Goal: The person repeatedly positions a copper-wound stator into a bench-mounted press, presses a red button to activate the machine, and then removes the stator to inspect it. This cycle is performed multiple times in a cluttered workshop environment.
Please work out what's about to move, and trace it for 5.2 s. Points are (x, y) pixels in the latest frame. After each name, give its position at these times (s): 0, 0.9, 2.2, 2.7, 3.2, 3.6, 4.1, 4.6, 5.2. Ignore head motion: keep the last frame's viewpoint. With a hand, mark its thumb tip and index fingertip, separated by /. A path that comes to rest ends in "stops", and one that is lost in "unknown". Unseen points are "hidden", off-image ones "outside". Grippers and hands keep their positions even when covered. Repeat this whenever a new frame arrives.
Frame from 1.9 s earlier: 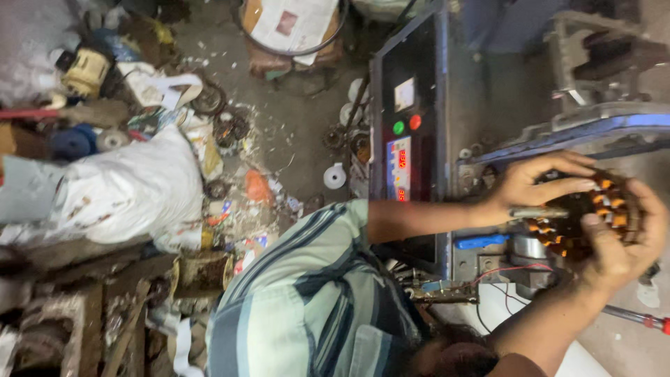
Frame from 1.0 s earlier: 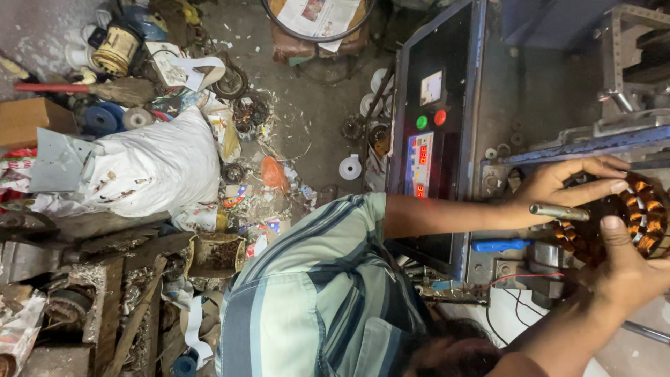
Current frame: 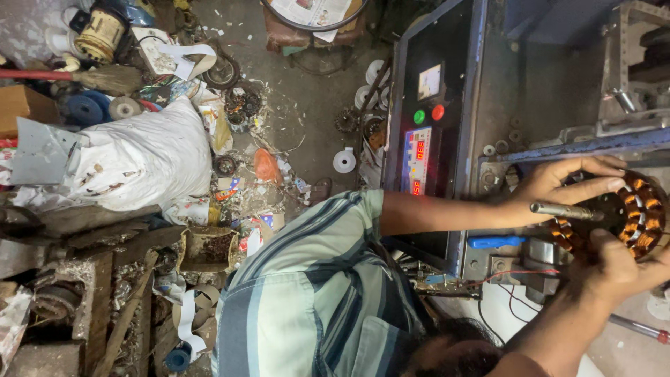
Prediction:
copper-wound stator with steel shaft: (607, 216) (668, 219) (647, 223) (650, 224) (653, 225) (652, 218) (656, 219) (652, 208) (650, 213)
right hand: (605, 235)/(653, 198) outside outside unknown

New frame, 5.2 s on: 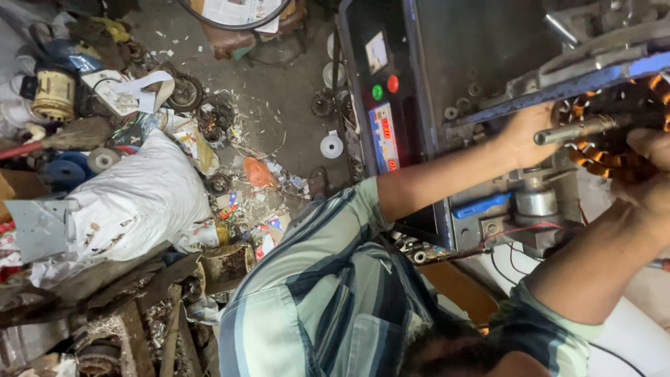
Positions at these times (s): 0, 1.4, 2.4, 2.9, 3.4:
left hand: (559, 90)/(581, 88) (572, 95)/(597, 96) (569, 94)/(588, 95) (575, 103)/(595, 98) (578, 106)/(601, 101)
right hand: (632, 145)/(630, 122) (639, 147)/(634, 132) (640, 152)/(650, 128) (636, 152)/(634, 138) (642, 144)/(633, 136)

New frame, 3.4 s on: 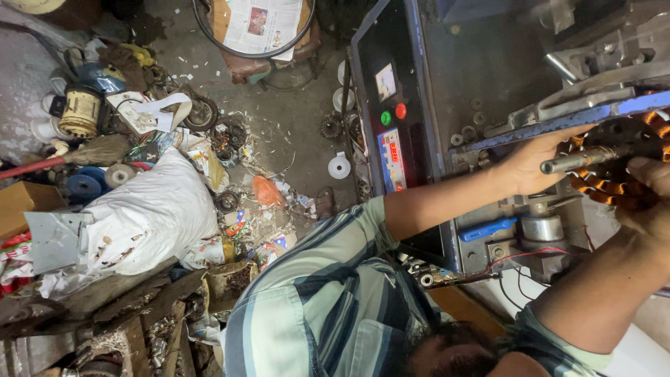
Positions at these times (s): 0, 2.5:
copper-wound stator with steel shaft: (622, 156) (633, 175)
left hand: (573, 131)/(594, 127) (566, 134)/(585, 139)

